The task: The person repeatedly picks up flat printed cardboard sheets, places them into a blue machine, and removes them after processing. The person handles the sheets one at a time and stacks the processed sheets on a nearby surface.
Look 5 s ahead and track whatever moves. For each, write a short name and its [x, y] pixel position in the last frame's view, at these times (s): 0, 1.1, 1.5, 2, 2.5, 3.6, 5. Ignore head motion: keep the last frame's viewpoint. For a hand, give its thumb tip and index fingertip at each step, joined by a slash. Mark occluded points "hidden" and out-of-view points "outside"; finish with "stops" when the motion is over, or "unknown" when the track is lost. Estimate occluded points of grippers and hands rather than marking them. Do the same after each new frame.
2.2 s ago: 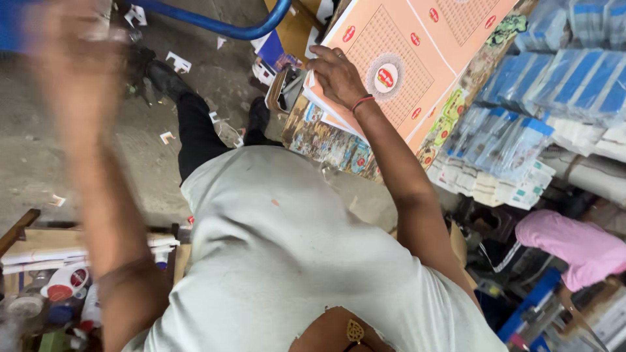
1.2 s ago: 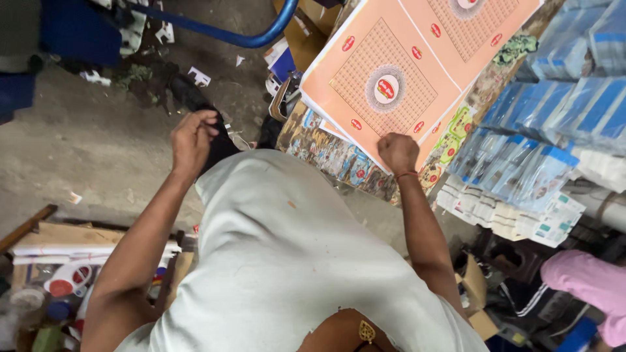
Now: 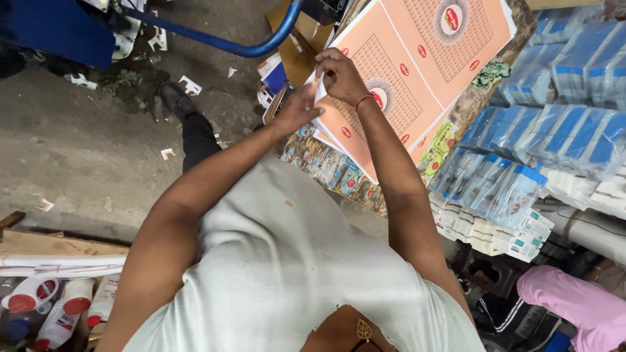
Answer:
peach printed cardboard sheet: [413, 61] [386, 19] outside [413, 20] [403, 52] outside hidden
left hand: [323, 107]/[314, 82] [358, 27]/[378, 24] outside [261, 50]/[288, 45] [284, 69]/[293, 59] outside unknown
right hand: [329, 77]/[319, 73] [409, 82]/[423, 67] [356, 56]/[341, 43] [417, 98]/[418, 94] [417, 111]/[431, 105] [402, 51]/[415, 32] [313, 65]/[294, 44]

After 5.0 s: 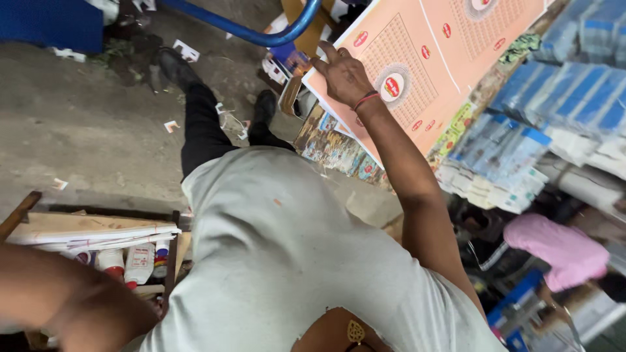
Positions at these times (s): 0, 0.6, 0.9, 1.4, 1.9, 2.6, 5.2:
peach printed cardboard sheet: [435, 42] [443, 24] [443, 4] [430, 16] [401, 25] [426, 16] hidden
right hand: [333, 78]/[313, 60] [389, 94]/[387, 86] [398, 116]/[398, 109] [412, 97]/[424, 78] [424, 109]/[426, 101] [405, 130]/[409, 126] [336, 69]/[319, 62]

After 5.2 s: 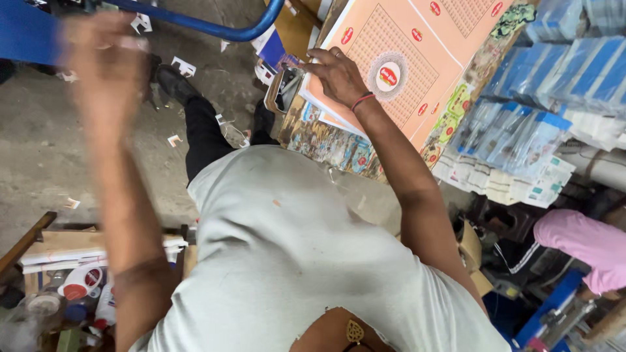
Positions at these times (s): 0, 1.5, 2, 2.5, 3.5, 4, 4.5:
peach printed cardboard sheet: [426, 31] outside hidden hidden hidden hidden hidden
left hand: [114, 60]/[103, 42] outside unknown
right hand: [322, 72]/[306, 67] outside outside [302, 47]/[287, 40] [402, 8]/outside outside unknown

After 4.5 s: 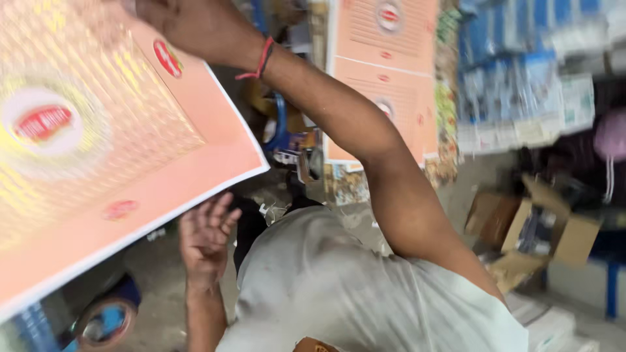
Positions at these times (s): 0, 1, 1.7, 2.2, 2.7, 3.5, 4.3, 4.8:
peach printed cardboard sheet: [225, 9] [356, 42] outside [117, 44] [342, 88] [340, 44] [32, 49] hidden
left hand: [208, 258]/[202, 206] [325, 97]/[312, 68] [24, 194]/[3, 168] [166, 268]/[164, 241] [309, 190]/[314, 172] [329, 159]/[337, 135] outside unknown

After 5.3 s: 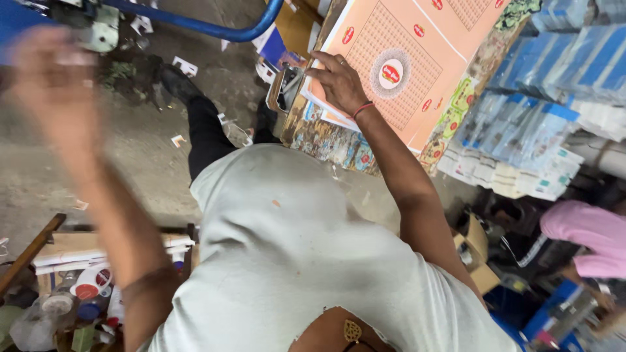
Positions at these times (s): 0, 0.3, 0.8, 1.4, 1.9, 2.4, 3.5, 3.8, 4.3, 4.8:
peach printed cardboard sheet: [428, 27] [428, 17] [412, 29] [412, 29] [408, 29] [410, 24] outside outside hidden hidden
right hand: [320, 79]/[307, 73] [322, 79]/[315, 71] [372, 130]/[376, 134] [311, 75]/[296, 70] [313, 67]/[304, 59] [317, 73]/[300, 60] outside outside [304, 27]/[304, 9] [303, 74]/[289, 68]

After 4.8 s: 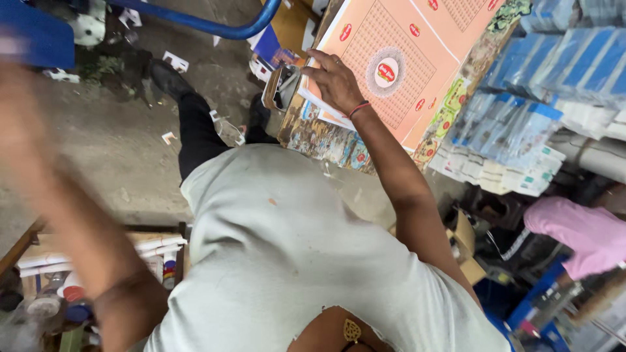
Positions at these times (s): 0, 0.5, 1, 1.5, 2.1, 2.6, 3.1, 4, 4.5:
peach printed cardboard sheet: [424, 24] [425, 4] [418, 15] [418, 15] [411, 18] [410, 11] outside outside hidden
right hand: [315, 79]/[303, 74] [336, 80]/[323, 67] [360, 100]/[363, 104] [305, 79]/[289, 75] [310, 74]/[299, 63] [345, 38]/[333, 17] [419, 85]/[427, 68] outside [319, 32]/[318, 18]

